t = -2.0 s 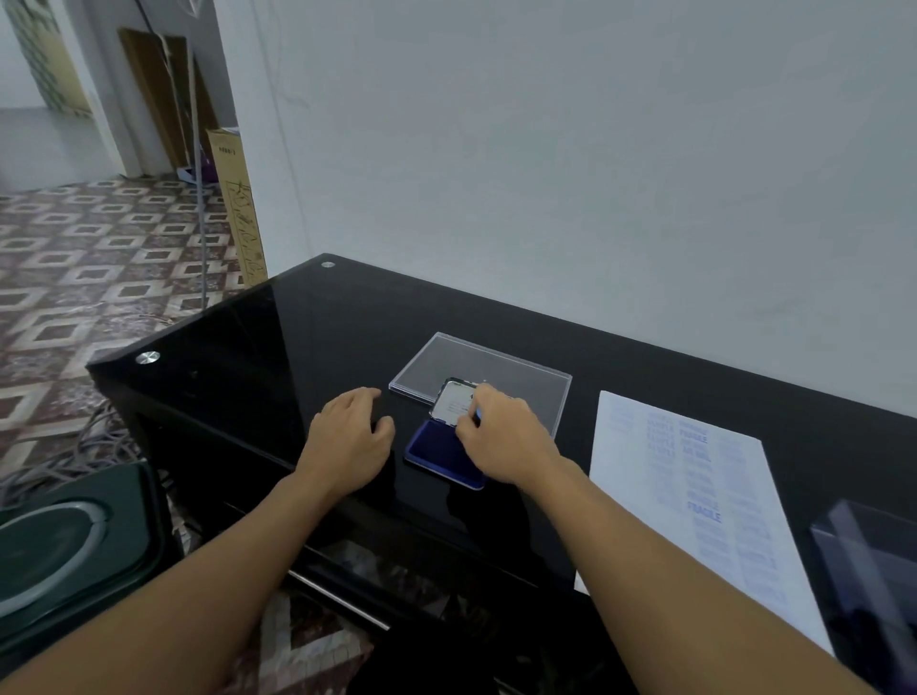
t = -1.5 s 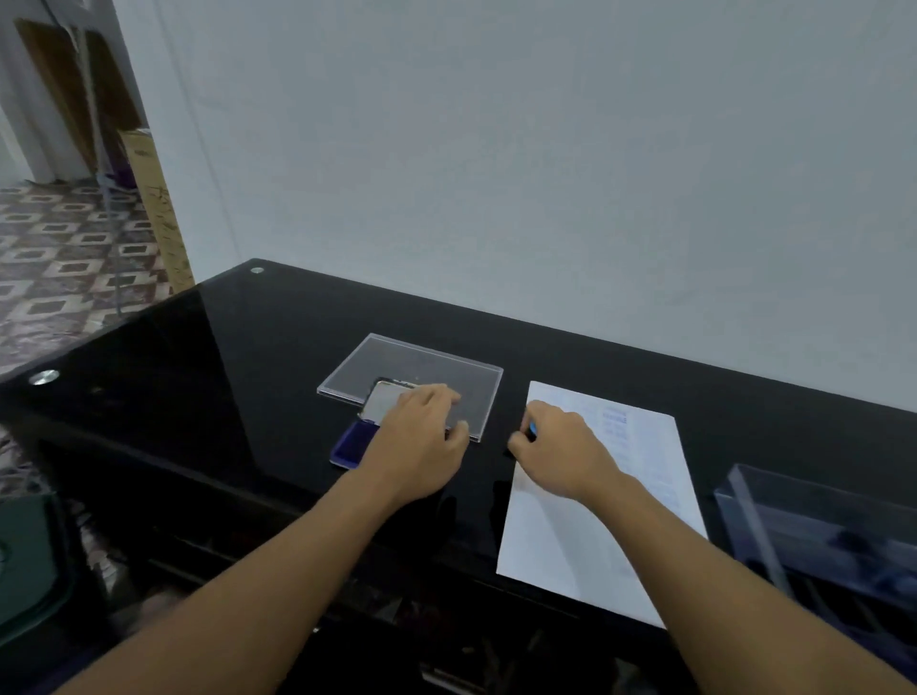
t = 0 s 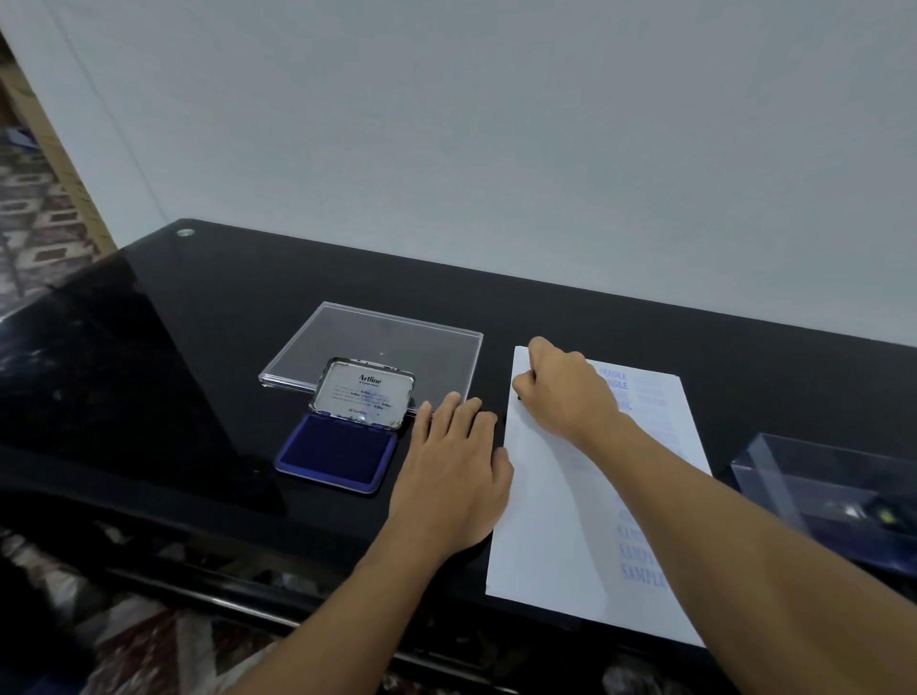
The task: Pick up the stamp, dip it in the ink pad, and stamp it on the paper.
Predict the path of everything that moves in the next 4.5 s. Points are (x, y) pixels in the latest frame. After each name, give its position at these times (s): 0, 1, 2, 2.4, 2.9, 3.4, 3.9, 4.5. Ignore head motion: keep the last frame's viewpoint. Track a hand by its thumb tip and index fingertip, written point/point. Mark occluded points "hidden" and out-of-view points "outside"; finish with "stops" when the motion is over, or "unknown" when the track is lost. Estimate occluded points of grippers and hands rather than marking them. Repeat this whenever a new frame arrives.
blue-handled rubber stamp: (526, 387) (526, 385) (526, 382) (551, 359) (588, 333) (609, 334) (509, 372) (339, 419)
left hand: (498, 445)/(491, 414) (498, 446)/(490, 415) (498, 445)/(492, 415) (496, 445)/(491, 416) (495, 440)/(493, 411) (486, 438)/(491, 407) (350, 423)/(359, 399) (251, 429)/(245, 392)
right hand: (531, 370)/(539, 373) (531, 375)/(537, 379) (527, 372)/(535, 372) (551, 353)/(564, 360) (578, 329)/(593, 338) (592, 330)/(607, 342) (497, 374)/(517, 382) (335, 416)/(350, 424)

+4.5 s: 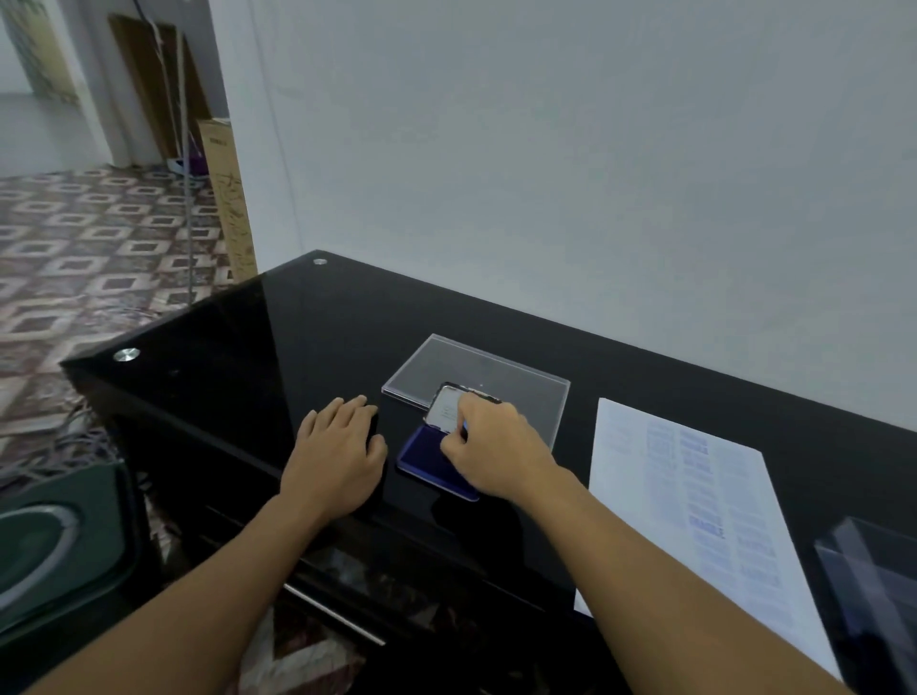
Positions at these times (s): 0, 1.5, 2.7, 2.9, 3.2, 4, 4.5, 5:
blue-handled rubber stamp: (461, 433) hidden (533, 423) (591, 430) (642, 432) (629, 433) (615, 440) (615, 440)
left hand: (379, 430)/(373, 399) (379, 433)/(373, 405) (426, 421)/(428, 406) (486, 431)/(486, 410) (562, 460)/(561, 435) (591, 502)/(587, 467) stops
right hand: (457, 430)/(470, 438) (453, 436)/(456, 439) (526, 415)/(537, 428) (583, 423)/(599, 437) (638, 422)/(650, 436) (625, 424)/(636, 432) (619, 429)/(630, 440) (612, 434)/(623, 441)

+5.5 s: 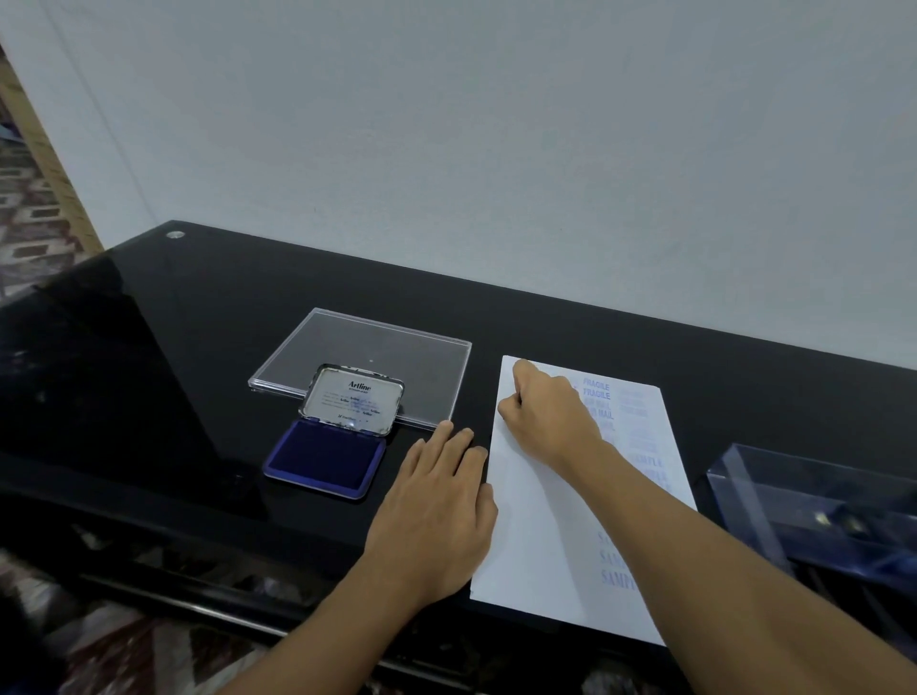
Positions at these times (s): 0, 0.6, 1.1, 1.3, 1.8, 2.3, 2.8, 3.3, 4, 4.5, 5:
blue-handled rubber stamp: (516, 400) (516, 399) (519, 396) (542, 358) (578, 346) (596, 391) (754, 455) outside hidden hidden hidden
left hand: (486, 482)/(486, 437) (487, 477)/(485, 437) (484, 475)/(484, 438) (483, 473)/(485, 437) (482, 472)/(485, 437) (479, 473)/(484, 439) (494, 457)/(499, 439) (804, 476)/(790, 458) (845, 511)/(809, 465) (845, 512)/(808, 470) (829, 504)/(806, 463)
right hand: (517, 395)/(524, 401) (511, 391)/(517, 393) (516, 388)/(526, 393) (538, 351)/(552, 359) (568, 343)/(580, 352) (586, 371)/(603, 395) (742, 448)/(762, 462) outside outside outside outside

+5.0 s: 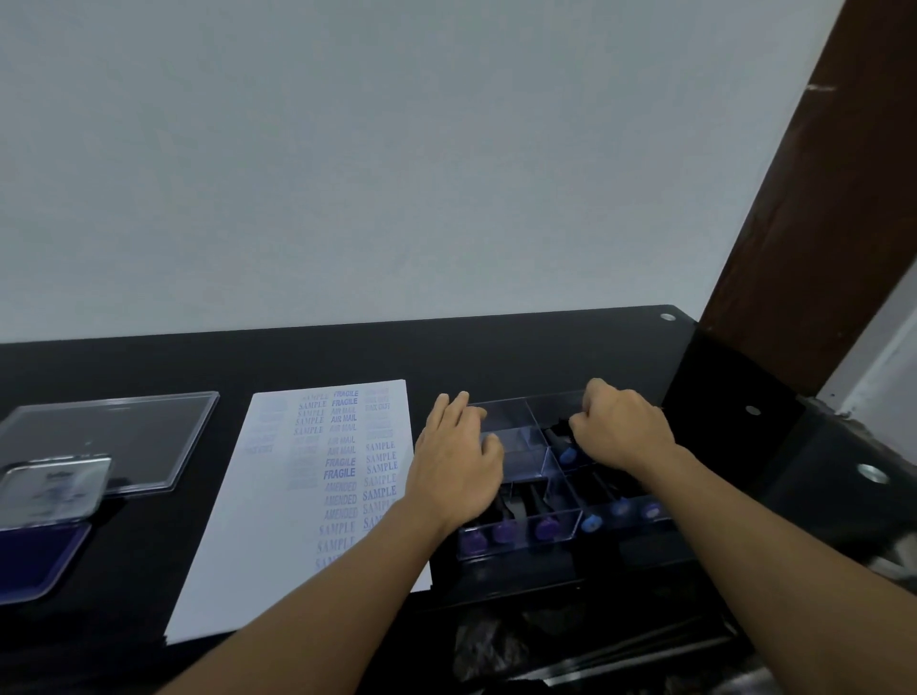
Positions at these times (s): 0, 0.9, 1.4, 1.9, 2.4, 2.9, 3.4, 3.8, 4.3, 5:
purple-handled rubber stamp: (504, 524) (510, 521) (507, 518) (463, 457) (267, 470) (70, 512) outside outside hidden hidden
left hand: (488, 431)/(484, 405) (479, 499)/(459, 450) (472, 507)/(451, 449) (378, 491)/(365, 432) (129, 534)/(133, 484) outside outside outside stops
right hand: (584, 412)/(593, 415) (521, 493)/(528, 505) (516, 498)/(528, 500) (459, 460)/(472, 448) (255, 480)/(272, 470) (46, 525)/(62, 524) outside outside outside outside

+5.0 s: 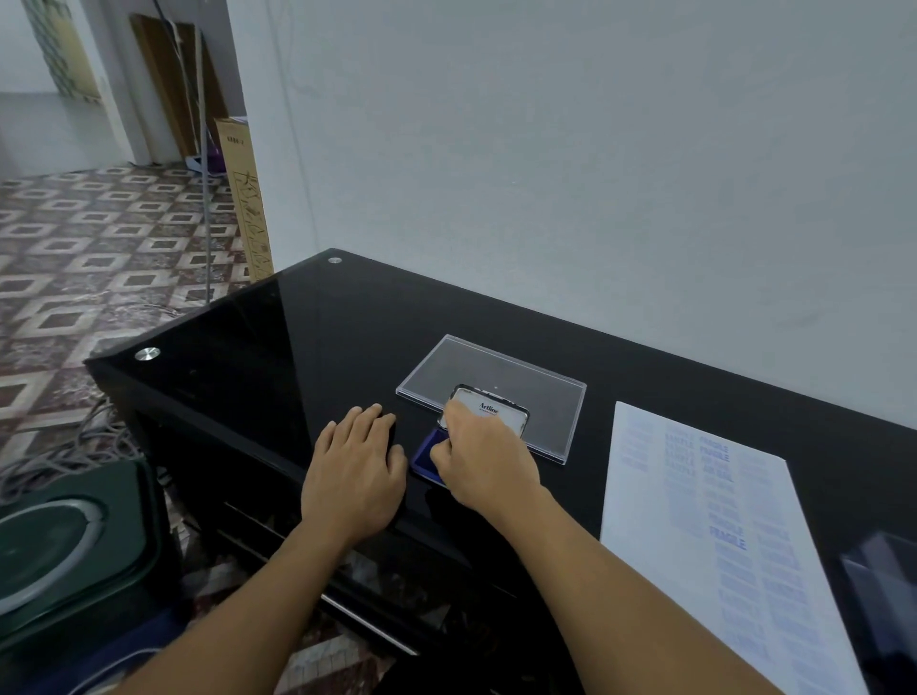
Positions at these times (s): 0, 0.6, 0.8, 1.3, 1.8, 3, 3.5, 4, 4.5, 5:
purple-handled rubber stamp: hidden hidden (464, 445) (614, 455) (674, 458) (630, 455) (630, 454) (630, 453) (660, 433) (699, 424)
left hand: (395, 440)/(388, 407) (396, 440)/(390, 408) (395, 439)/(389, 409) (498, 439)/(497, 421) (602, 485)/(597, 450) (600, 502)/(593, 465) stops
right hand: (445, 438)/(451, 434) (448, 434)/(455, 436) (455, 434)/(468, 440) (600, 451)/(619, 464) (665, 445)/(684, 457) (632, 446)/(647, 455) (632, 445)/(644, 453) (627, 443)/(639, 448) (654, 426)/(668, 434) (692, 417)/(712, 430)

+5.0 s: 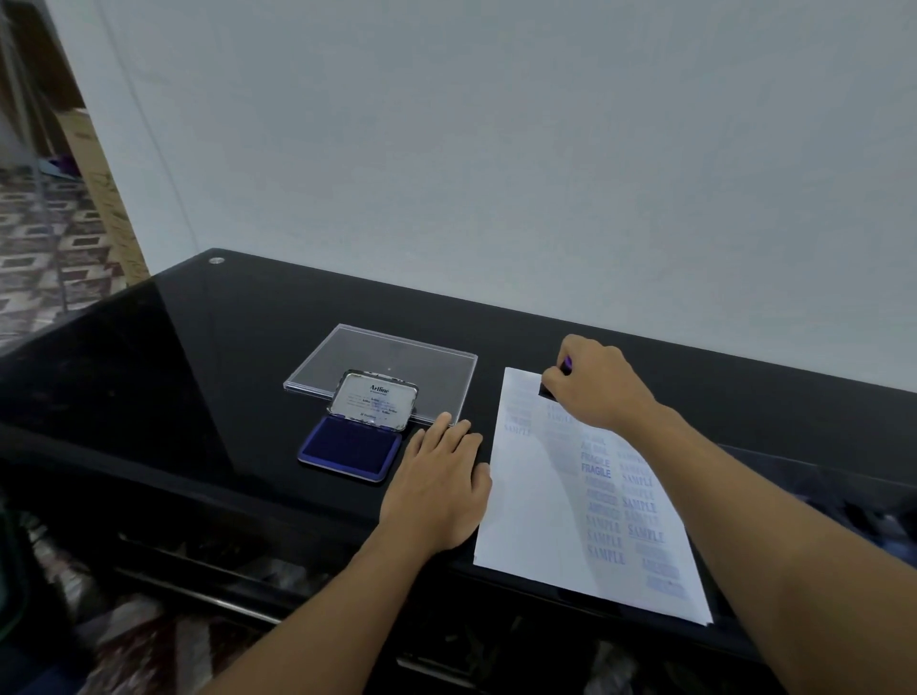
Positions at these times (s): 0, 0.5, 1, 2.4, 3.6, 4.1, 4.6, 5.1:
purple-handled rubber stamp: (559, 374) (565, 375) (445, 388) hidden hidden (472, 417) (540, 407) (532, 413)
left hand: (483, 458)/(479, 426) (470, 449)/(470, 419) (333, 414)/(334, 403) (282, 429)/(286, 409) (282, 425)/(287, 411) (388, 417)/(389, 406) (472, 442)/(472, 415) (486, 470)/(484, 435)
right hand: (553, 369)/(568, 377) (555, 367)/(570, 377) (437, 387)/(453, 394) (350, 416)/(356, 418) (349, 419)/(358, 422) (466, 413)/(480, 423) (534, 398)/(549, 407) (526, 408)/(541, 415)

